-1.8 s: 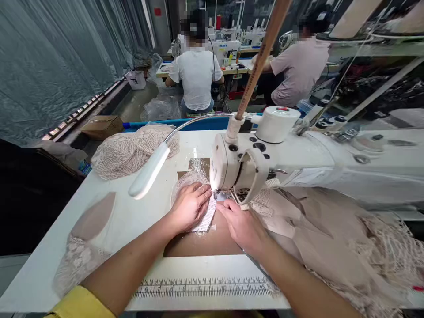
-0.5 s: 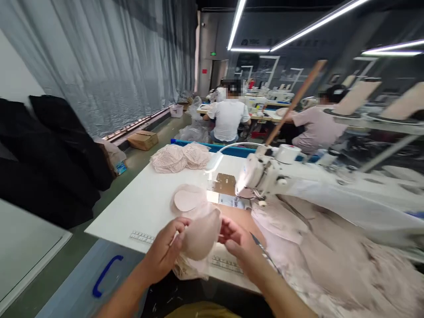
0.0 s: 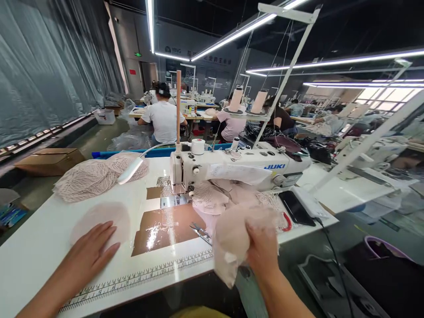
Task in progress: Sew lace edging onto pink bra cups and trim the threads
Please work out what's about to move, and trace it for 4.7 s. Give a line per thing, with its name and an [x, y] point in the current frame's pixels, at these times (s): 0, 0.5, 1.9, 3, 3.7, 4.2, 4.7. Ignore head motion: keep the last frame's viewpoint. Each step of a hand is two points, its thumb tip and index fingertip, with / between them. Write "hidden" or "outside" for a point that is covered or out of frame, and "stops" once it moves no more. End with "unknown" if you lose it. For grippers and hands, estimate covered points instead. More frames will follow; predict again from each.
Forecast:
pink bra cup with lace and mesh: [101, 226] [82, 237] stops
pink bra cup with lace and mesh: [238, 237] [163, 269] [167, 265] [165, 271] [169, 262] [153, 238] [161, 204]
left hand: [115, 245]/[116, 230] [141, 267]/[143, 262] [151, 267]/[156, 248] [167, 271]/[165, 276] [168, 246]/[171, 253] [140, 221]/[140, 229] unknown
right hand: [240, 221]/[233, 212] [186, 270]/[189, 269] [185, 246]/[188, 255] [172, 252]/[174, 259] [173, 240]/[173, 244] [179, 217]/[179, 218] [190, 208]/[182, 210]

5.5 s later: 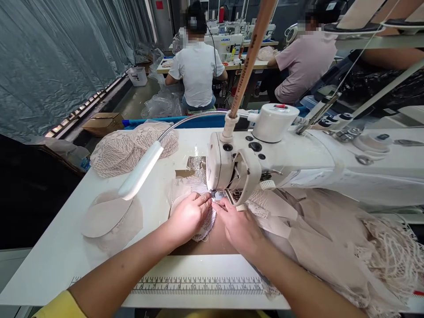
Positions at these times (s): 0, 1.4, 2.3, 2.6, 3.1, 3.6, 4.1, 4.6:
pink bra cup with lace and mesh: [192, 206] [192, 251] [197, 245] [200, 242] [193, 230] [183, 221] stops
left hand: [206, 209]/[213, 208] [188, 239]/[204, 241] [206, 222]/[213, 212] [206, 218]/[211, 204] [199, 215]/[212, 199] [201, 223]/[200, 228] [200, 230]/[206, 230] [201, 235]/[210, 231]
right hand: [228, 215]/[212, 204] [226, 221]/[211, 221] [230, 221]/[215, 216] [228, 219]/[215, 212] [226, 217]/[214, 210] [231, 219]/[218, 219] [231, 244]/[214, 239] [234, 248]/[214, 240]

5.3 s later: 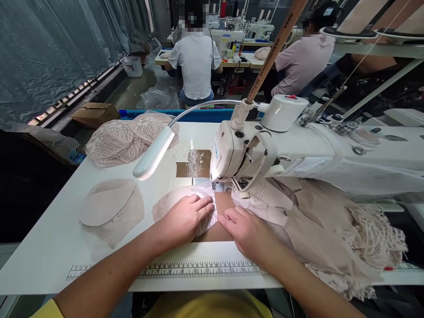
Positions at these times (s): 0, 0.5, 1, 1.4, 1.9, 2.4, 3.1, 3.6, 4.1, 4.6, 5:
pink bra cup with lace and mesh: [185, 209] [186, 200] [186, 187] [184, 182] [184, 181] [195, 212] [195, 213] [194, 207] [194, 200] [194, 194] [193, 193]
left hand: [201, 219]/[214, 206] [200, 208]/[213, 197] [203, 199]/[215, 195] [203, 193]/[214, 189] [202, 191]/[212, 185] [208, 209]/[203, 206] [207, 208]/[212, 196] [206, 208]/[211, 206] [206, 201]/[214, 195] [205, 199]/[214, 193] [205, 197]/[213, 191]
right hand: [235, 223]/[219, 220] [233, 217]/[218, 212] [228, 206]/[217, 199] [228, 203]/[213, 191] [225, 200]/[215, 193] [226, 200]/[217, 194] [229, 204]/[214, 196] [227, 206]/[213, 200] [227, 203]/[214, 193] stops

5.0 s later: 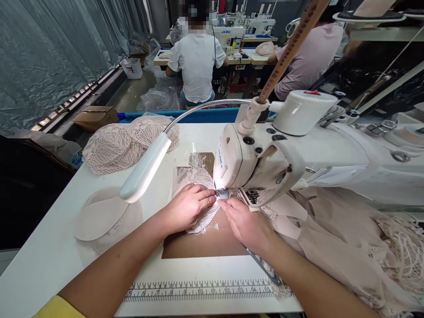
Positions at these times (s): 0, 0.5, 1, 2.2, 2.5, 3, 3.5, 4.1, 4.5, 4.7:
pink bra cup with lace and mesh: [195, 201] [195, 196] [194, 199] [191, 197] stops
left hand: [208, 206]/[217, 199] [205, 204]/[213, 196] [213, 213]/[220, 206] [211, 221]/[215, 208] [208, 211]/[212, 214] [206, 206]/[204, 210] [206, 214]/[211, 213] [208, 212]/[208, 212] [210, 217]/[216, 212] [211, 215]/[217, 210]
right hand: [229, 211]/[217, 200] [230, 206]/[219, 198] [229, 209]/[217, 200] [228, 208]/[218, 199] [224, 209]/[215, 206] [220, 207]/[218, 211] [217, 207]/[218, 214] [219, 212]/[217, 219] [221, 224]/[212, 222] [228, 216]/[216, 209]

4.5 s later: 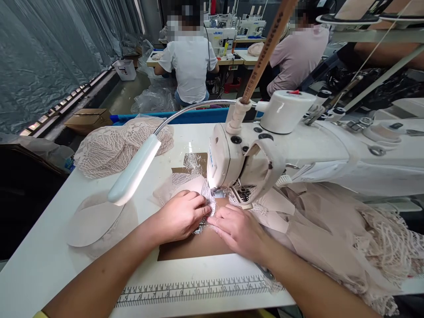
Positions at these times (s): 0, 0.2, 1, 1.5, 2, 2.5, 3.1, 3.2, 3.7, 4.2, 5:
pink bra cup with lace and mesh: [101, 227] [101, 227] [101, 227] [101, 227] [101, 227] [101, 227] [138, 298] [180, 286] [203, 240] [205, 241] [195, 227]
pink bra cup with lace and mesh: [185, 196] [184, 195] [181, 193] [182, 190] [177, 183] [159, 183] [162, 179] stops
left hand: [205, 216]/[212, 211] [206, 215]/[212, 210] [205, 210]/[213, 202] [206, 204]/[212, 197] [196, 193]/[202, 186] [179, 188]/[179, 174] [139, 261]/[136, 256] [175, 253]/[176, 241] [197, 205]/[201, 197] [202, 211]/[208, 206] [203, 215]/[213, 200]
right hand: [216, 223]/[208, 222] [223, 215]/[211, 208] [229, 215]/[212, 205] [226, 210]/[211, 199] [222, 210]/[212, 202] [221, 212]/[213, 206] [223, 216]/[215, 211] [223, 221]/[218, 223] [216, 227]/[221, 231] [218, 219]/[214, 212] [219, 213]/[215, 202]

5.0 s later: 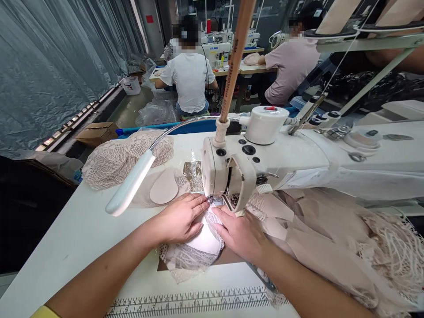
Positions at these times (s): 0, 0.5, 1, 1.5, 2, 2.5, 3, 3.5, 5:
pink bra cup with lace and mesh: [194, 236] [188, 231] [184, 226] [184, 226] [187, 224] [190, 218] [189, 212] [189, 210] [190, 213]
left hand: [201, 223]/[211, 207] [204, 225]/[210, 218] [202, 218]/[208, 211] [205, 224]/[215, 214] [205, 219]/[214, 209] [205, 217]/[213, 211] [203, 211]/[210, 202] [201, 220]/[211, 214] [199, 218]/[207, 214]
right hand: [217, 221]/[214, 210] [225, 217]/[213, 214] [223, 216]/[212, 210] [222, 216]/[212, 210] [222, 214]/[213, 209] [222, 215]/[213, 212] [219, 215]/[209, 207] [225, 220]/[208, 210] [225, 222]/[211, 216]

